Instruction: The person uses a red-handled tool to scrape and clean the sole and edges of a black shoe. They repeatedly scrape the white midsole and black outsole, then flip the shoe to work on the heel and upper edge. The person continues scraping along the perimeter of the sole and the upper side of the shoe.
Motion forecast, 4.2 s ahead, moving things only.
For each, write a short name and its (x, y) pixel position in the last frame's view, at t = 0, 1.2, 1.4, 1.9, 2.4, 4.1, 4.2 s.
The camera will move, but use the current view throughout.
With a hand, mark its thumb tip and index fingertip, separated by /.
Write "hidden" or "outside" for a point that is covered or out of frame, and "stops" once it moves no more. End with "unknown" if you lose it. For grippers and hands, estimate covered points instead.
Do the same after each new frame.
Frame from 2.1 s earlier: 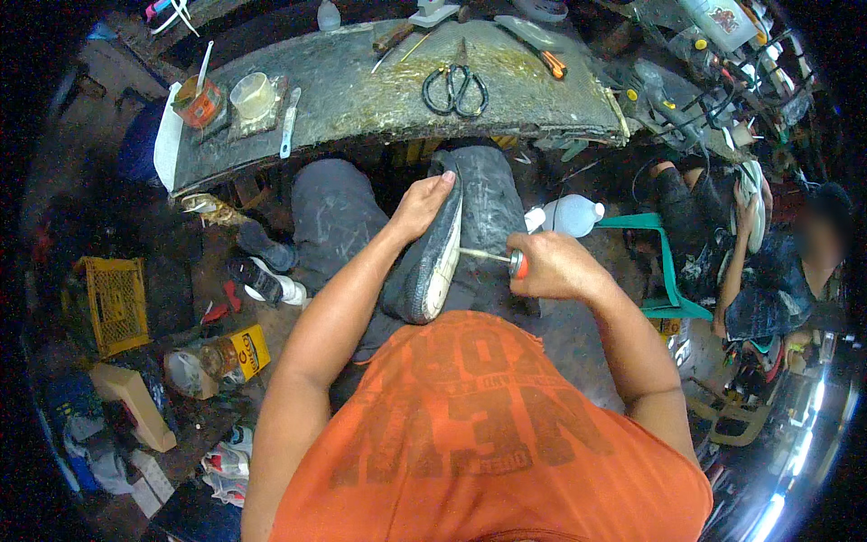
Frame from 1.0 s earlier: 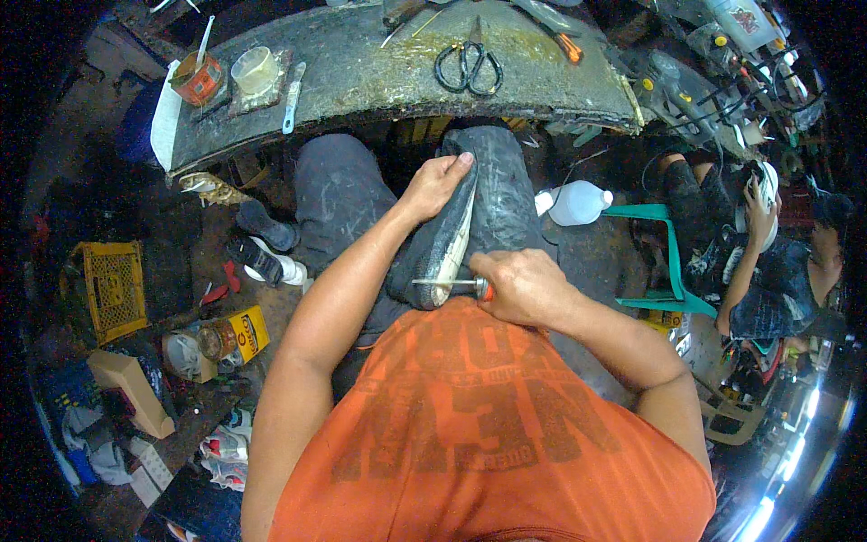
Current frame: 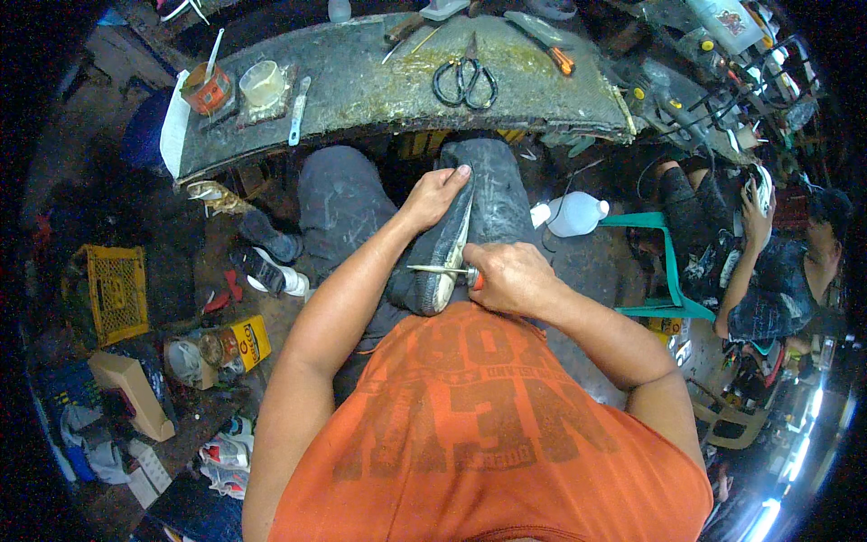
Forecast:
black shoe with white sole: (436, 247) (415, 224) (423, 229) (429, 233) (433, 232) (457, 215) (458, 215)
red-handled tool with metal tip: (473, 276) (479, 265) (498, 256) (497, 272) (497, 293) (512, 246) (513, 246)
left hand: (467, 169)/(461, 188) (404, 258)/(400, 251) (420, 260)/(419, 252) (422, 266)/(429, 261) (429, 262)/(434, 264) (472, 180)/(471, 193) (473, 179)/(473, 192)
right hand: (479, 283)/(477, 263) (466, 288)/(452, 260) (487, 275)/(479, 242) (498, 286)/(495, 262) (497, 303)/(494, 277) (509, 255)/(513, 233) (509, 255)/(513, 233)

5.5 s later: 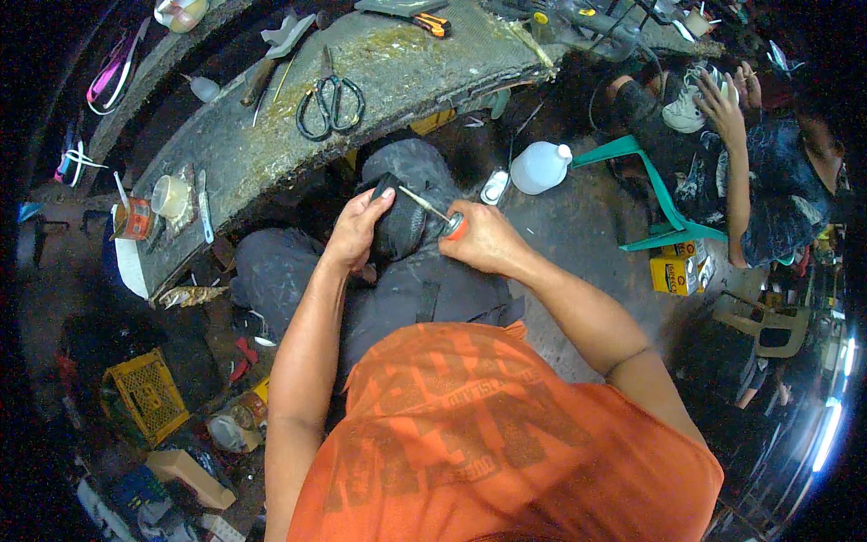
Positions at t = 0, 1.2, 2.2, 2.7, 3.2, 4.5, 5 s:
black shoe with white sole: (397, 224) (393, 227) (394, 235) (394, 232) (394, 231) (358, 285) (380, 280)
red-handled tool with metal tip: (454, 226) (450, 237) (451, 235) (451, 240) (450, 240) (486, 227) (479, 259)
left hand: (392, 190)/(404, 193) (390, 187)/(400, 195) (378, 215)/(394, 216) (383, 202)/(396, 204) (386, 196)/(399, 204) (404, 237)/(386, 243) (405, 224)/(410, 228)
right hand: (445, 243)/(451, 217) (448, 252)/(452, 225) (448, 249)/(450, 225) (450, 252)/(452, 229) (449, 252)/(453, 229) (455, 239)/(466, 228) (458, 276)/(475, 255)

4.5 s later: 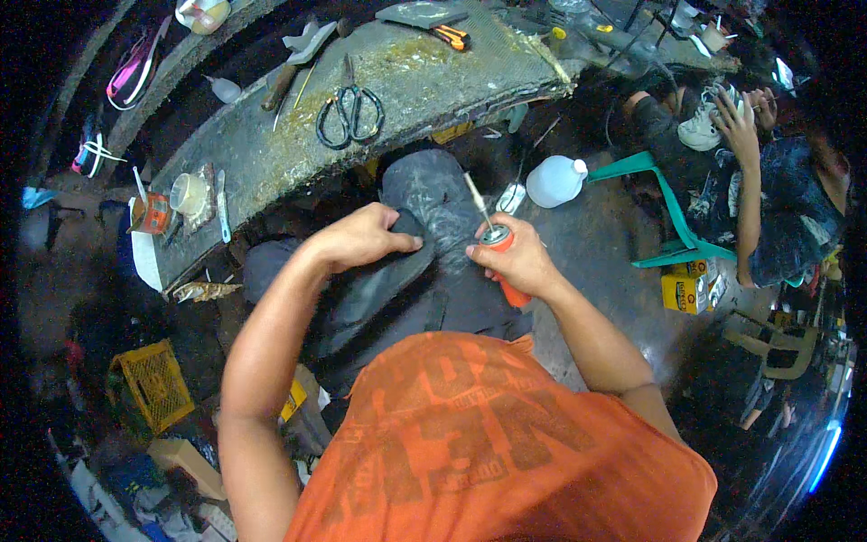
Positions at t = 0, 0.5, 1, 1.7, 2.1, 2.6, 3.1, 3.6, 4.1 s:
black shoe with white sole: (371, 291) (393, 286) (378, 295) (399, 301) stops
red-handled tool with metal tip: (499, 241) (491, 272) (504, 264) (539, 206) (535, 133) (539, 170) (545, 192) stops
left hand: (418, 247)/(400, 252) (419, 234)/(424, 238) (374, 281)/(378, 259) (421, 243)/(423, 252) (417, 243)/(419, 252) (439, 263)/(436, 235) (473, 522)/(522, 495) (509, 521)/(567, 492) (518, 503)/(585, 475)
right hand: (468, 252)/(479, 241) (469, 288)/(487, 268) (476, 274)/(496, 259) (522, 178)/(528, 184) (547, 98)/(538, 113) (547, 130)/(537, 142) (551, 152)/(537, 163) stops

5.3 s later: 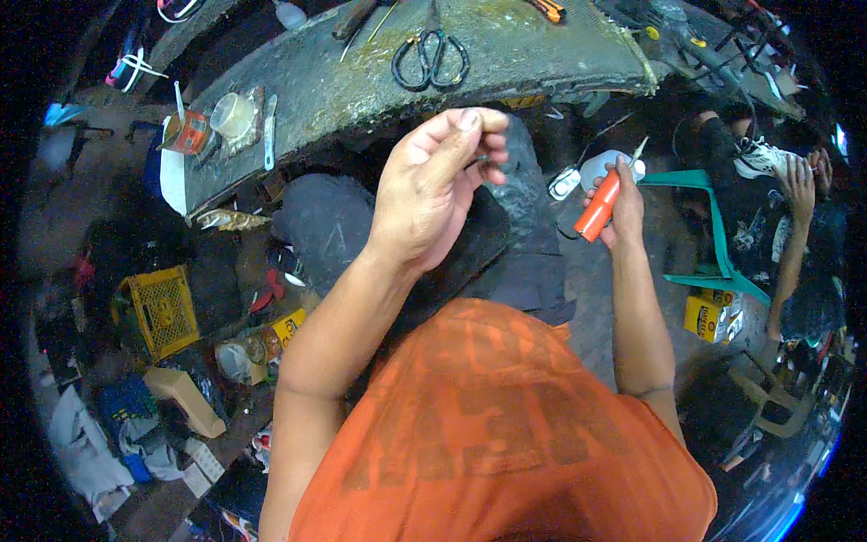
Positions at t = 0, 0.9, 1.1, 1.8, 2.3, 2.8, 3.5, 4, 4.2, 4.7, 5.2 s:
red-handled tool with metal tip: (606, 192) (588, 229) (585, 233) (613, 111) (606, 114) (602, 117) (582, 127) (596, 210) (566, 235) (545, 247) (538, 250)
left hand: (465, 116)/(498, 126) (449, 180)/(439, 210) (485, 223)/(457, 218) (491, 217)/(470, 221) (500, 220)/(483, 225) (500, 223)/(488, 225) (498, 218)/(481, 227) (504, 180)/(492, 200) (502, 174)/(497, 195) (493, 173)/(496, 193) (488, 173)/(492, 190)
right hand: (621, 158)/(607, 169) (570, 203)/(572, 204) (563, 207)/(567, 207) (632, 84)/(621, 98) (619, 86)/(618, 96) (610, 91)/(610, 93) (588, 96)/(591, 94) (573, 179)/(577, 181) (538, 239)/(554, 228) (525, 252)/(540, 239) (521, 255)/(537, 243)

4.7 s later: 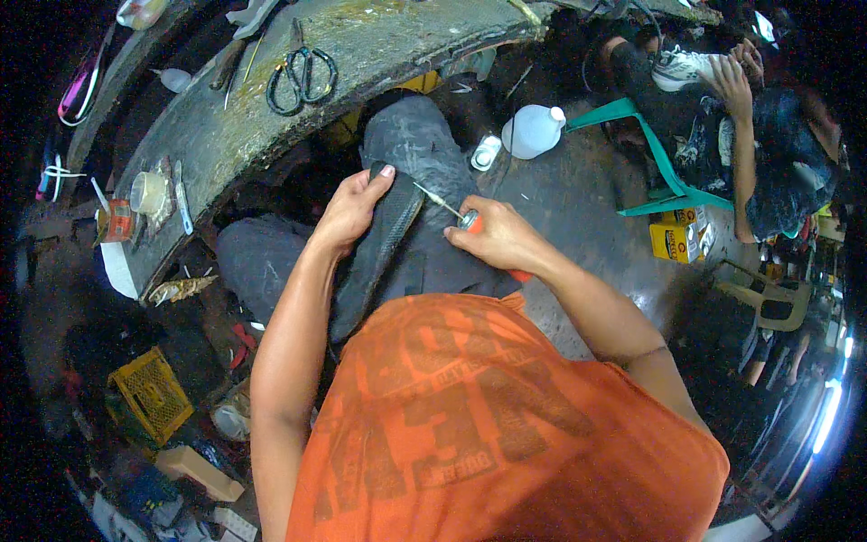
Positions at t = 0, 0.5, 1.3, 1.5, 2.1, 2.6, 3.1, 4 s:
black shoe with white sole: (377, 247) (375, 248) (375, 248) (367, 231) (375, 234) stops
red-handled tool with metal tip: (470, 222) (464, 227) (460, 239) (470, 197) (455, 194) (458, 209) (458, 213) (454, 230)
left hand: (393, 167)/(404, 185) (389, 168)/(401, 183) (388, 161)/(397, 178) (366, 137)/(383, 154) (377, 128)/(384, 152) (377, 128)/(393, 148) (377, 126)/(400, 142) (400, 134)/(398, 144)
right hand: (449, 234)/(464, 216) (447, 238)/(462, 220) (445, 249)/(458, 223) (441, 211)/(462, 193) (439, 204)/(457, 182) (444, 217)/(460, 195) (445, 226)/(458, 201) (445, 241)/(453, 216)

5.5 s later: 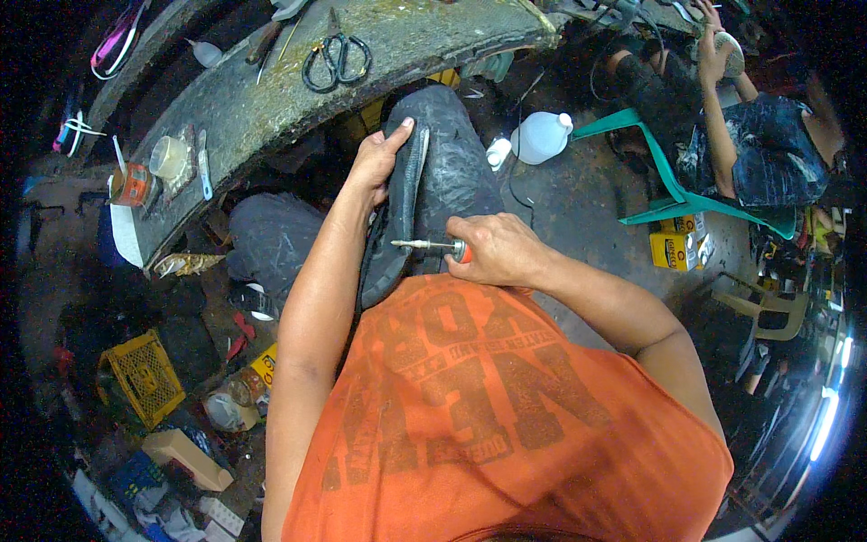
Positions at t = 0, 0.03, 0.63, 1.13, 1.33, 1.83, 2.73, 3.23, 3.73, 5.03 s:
black shoe with white sole: (396, 217) (396, 217) (389, 215) (382, 212) (379, 213) (381, 209) (397, 208) (398, 213) (396, 209) (409, 182)
red-handled tool with metal tip: (459, 251) (459, 251) (455, 219) (437, 206) (418, 216) (433, 202) (460, 153) (432, 213) (425, 228) (514, 183)
left hand: (414, 117)/(415, 136) (414, 117)/(416, 136) (406, 115)/(417, 138) (404, 118)/(405, 138) (396, 118)/(399, 141) (393, 112)/(415, 132) (393, 122)/(407, 133) (396, 123)/(408, 139) (393, 120)/(411, 139) (321, 190)/(350, 186)
right hand: (452, 260)/(459, 237) (452, 260)/(459, 237) (444, 233)/(457, 210) (436, 223)/(442, 201) (425, 229)/(427, 208) (427, 219)/(435, 194) (445, 166)/(460, 147) (428, 221)/(435, 197) (417, 239)/(423, 216) (484, 182)/(499, 177)

